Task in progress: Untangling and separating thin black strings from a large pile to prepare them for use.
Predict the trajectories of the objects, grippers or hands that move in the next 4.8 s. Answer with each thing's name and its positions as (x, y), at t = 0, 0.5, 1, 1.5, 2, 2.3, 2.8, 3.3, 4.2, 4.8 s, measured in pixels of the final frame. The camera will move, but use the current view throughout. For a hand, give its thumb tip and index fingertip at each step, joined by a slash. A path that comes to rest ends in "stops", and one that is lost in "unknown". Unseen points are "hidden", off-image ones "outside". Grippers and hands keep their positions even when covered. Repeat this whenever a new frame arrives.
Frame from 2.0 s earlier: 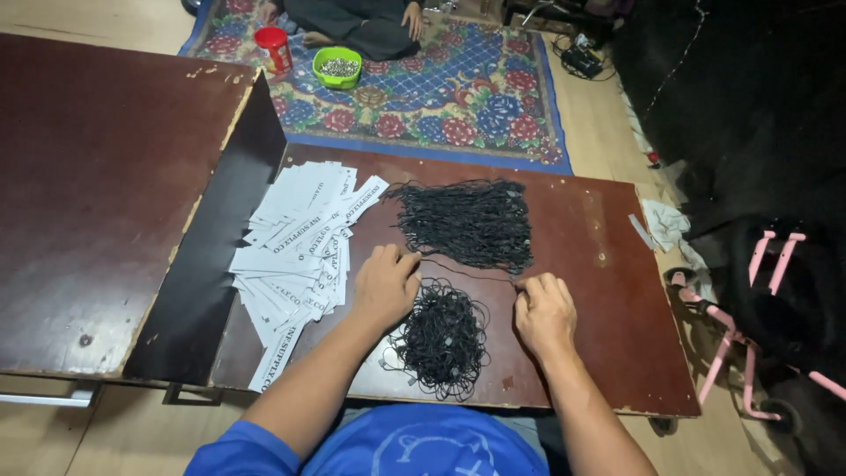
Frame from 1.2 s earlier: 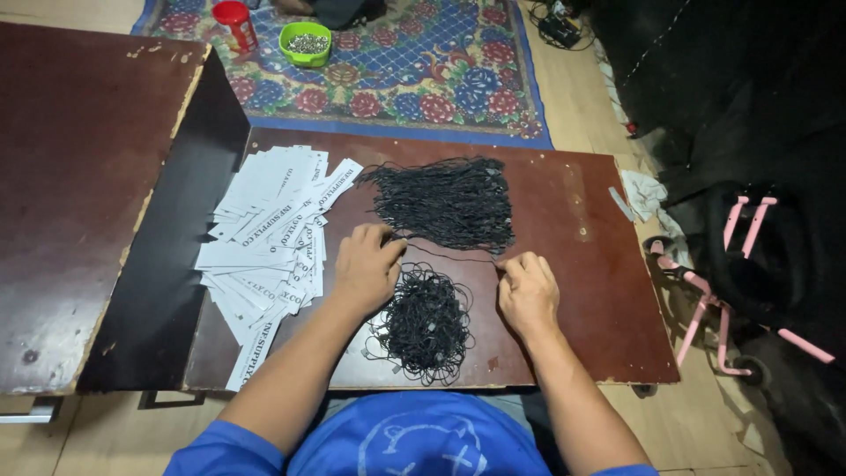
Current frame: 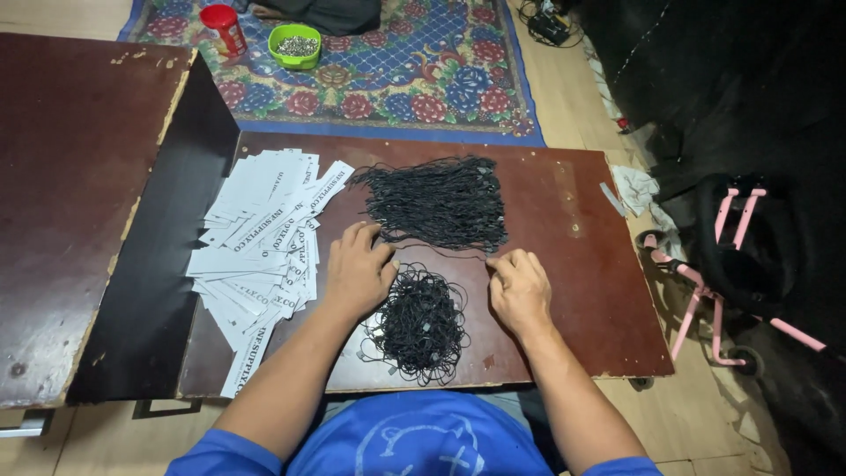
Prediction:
thin black string: hidden hidden hidden hidden hidden hidden hidden (424, 307) (456, 271) (464, 267)
left hand: (395, 263)/(391, 251) (396, 264)/(393, 247) (382, 243)/(368, 208) (363, 210)/(333, 172) (377, 250)/(382, 237) (386, 262)/(392, 252) (422, 297)/(418, 276) (419, 303)/(420, 287) (419, 292)/(421, 298) (428, 272)/(434, 276)
right hand: (497, 274)/(489, 265) (493, 269)/(491, 254) (488, 271)/(487, 258) (488, 275)/(486, 261) (501, 272)/(493, 264) (499, 274)/(491, 262) (461, 299)/(457, 288) (429, 325)/(431, 316) (504, 263)/(500, 261) (506, 263)/(506, 258)

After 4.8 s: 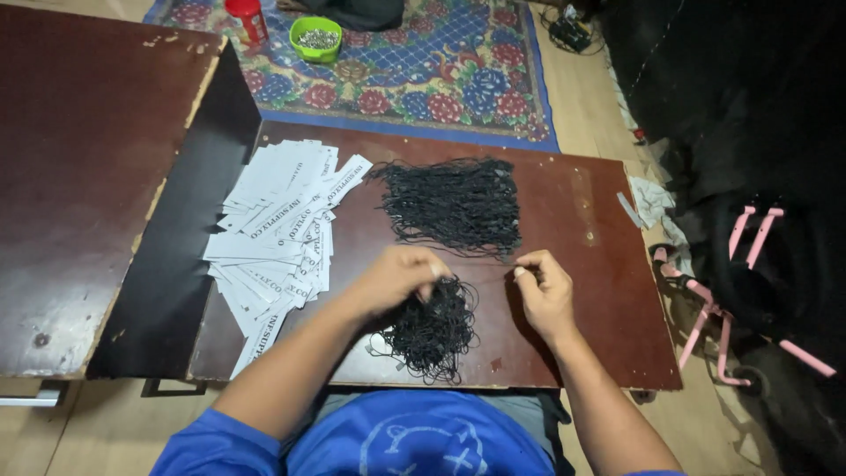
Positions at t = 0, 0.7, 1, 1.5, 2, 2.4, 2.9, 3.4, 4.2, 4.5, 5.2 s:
thin black string: (476, 268) (466, 277) (463, 275) (452, 261) (454, 260) (449, 265) (452, 257) (451, 256) stops
left hand: (440, 271)/(445, 276) (429, 279)/(429, 272) (425, 274)/(418, 272) (406, 251)/(402, 250) (412, 259)/(409, 256) (401, 257)/(395, 254) (386, 249)/(390, 244) (397, 264)/(396, 260) (395, 264)/(397, 260) (391, 262)/(401, 247) (438, 299)/(432, 286)
right hand: (519, 267)/(519, 262) (505, 272)/(504, 267) (505, 273)/(503, 268) (505, 274)/(503, 268) (505, 275)/(504, 267) (506, 275)/(504, 269) (523, 271)/(519, 261) (512, 282)/(503, 277) (513, 280)/(504, 270) (507, 275)/(503, 259) (456, 285)/(454, 269)

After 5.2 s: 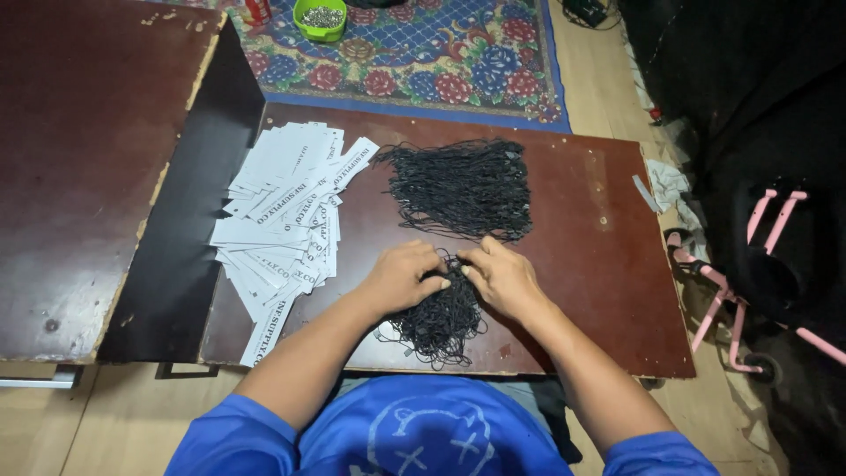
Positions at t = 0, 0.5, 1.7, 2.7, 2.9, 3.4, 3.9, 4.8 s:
thin black string: hidden (455, 267) (465, 265) (475, 261) (483, 253) (476, 244) (478, 258) (465, 238)
left hand: (446, 284)/(440, 271) (450, 264)/(450, 260) (439, 272)/(449, 263) (476, 283)/(479, 264) (468, 266)/(470, 273) (427, 243)/(426, 254) (433, 264)/(429, 262) (415, 235)/(407, 235)
right hand: (465, 269)/(463, 253) (462, 271)/(463, 264) (485, 261)/(485, 251) (488, 260)/(490, 253) (514, 250)/(515, 242) (536, 243)/(536, 239) (527, 247)/(527, 244) (521, 249)/(523, 244)

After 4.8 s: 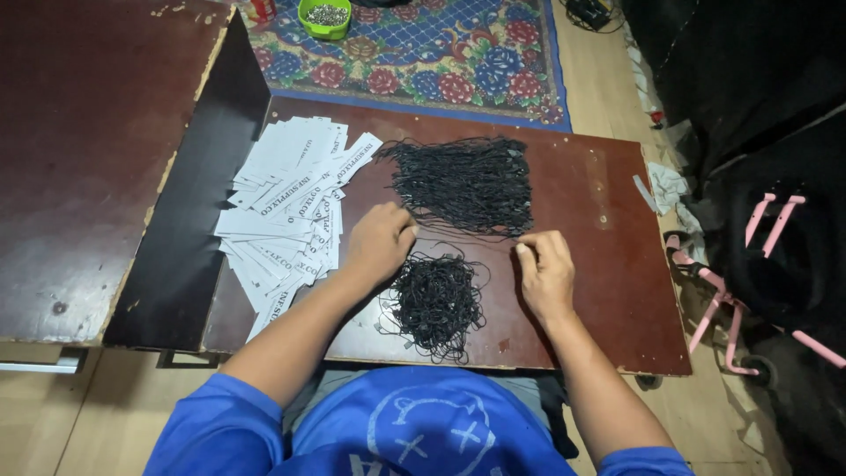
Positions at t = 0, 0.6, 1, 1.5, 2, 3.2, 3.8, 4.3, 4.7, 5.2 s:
left hand: (416, 231)/(408, 231) (411, 232)/(404, 232) (404, 233)/(400, 232) (397, 239)/(399, 235) (398, 241)/(399, 237) (439, 264)/(441, 242) (436, 260)/(439, 241) (441, 296)/(442, 265) (433, 290)/(445, 276) (440, 281)/(444, 264)
right hand: (522, 247)/(524, 242) (516, 250)/(519, 247) (516, 252)/(519, 249) (525, 259)/(517, 254) (526, 257)/(517, 248) (496, 263)/(492, 245) (521, 256)/(515, 249) (481, 272)/(477, 263) (463, 264)/(454, 251) (476, 261)/(477, 257)

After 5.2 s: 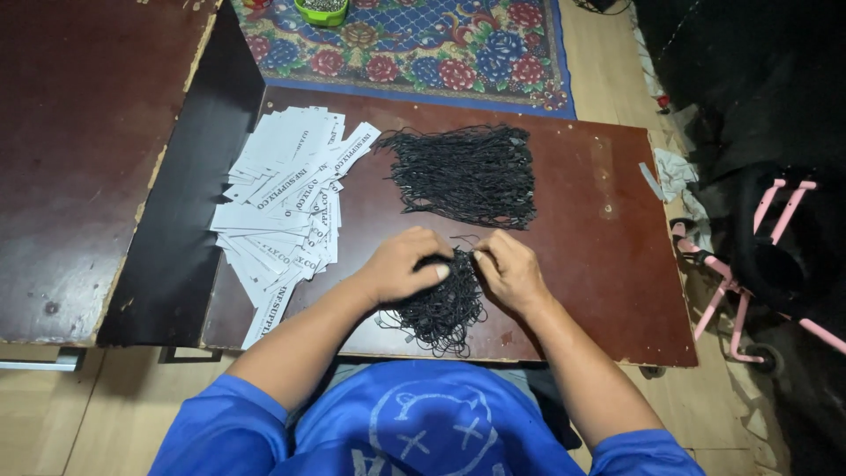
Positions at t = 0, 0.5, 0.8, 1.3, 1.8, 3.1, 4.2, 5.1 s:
thin black string: (461, 249) (471, 253) (470, 253) (469, 251) (473, 251) (476, 249) (480, 236) (470, 229)
left hand: (442, 273)/(446, 255) (471, 259)/(473, 246) (464, 253)/(464, 248) (466, 261)/(464, 253) (467, 261)/(463, 256) (462, 262)/(454, 261) (435, 239)/(432, 245) (421, 224)/(414, 222)
right hand: (478, 253)/(480, 248) (476, 254)/(481, 249) (476, 253)/(479, 249) (478, 258)/(470, 243) (487, 248)/(486, 239) (495, 243)/(498, 239) (530, 235)/(531, 232) (526, 236)/(528, 232)

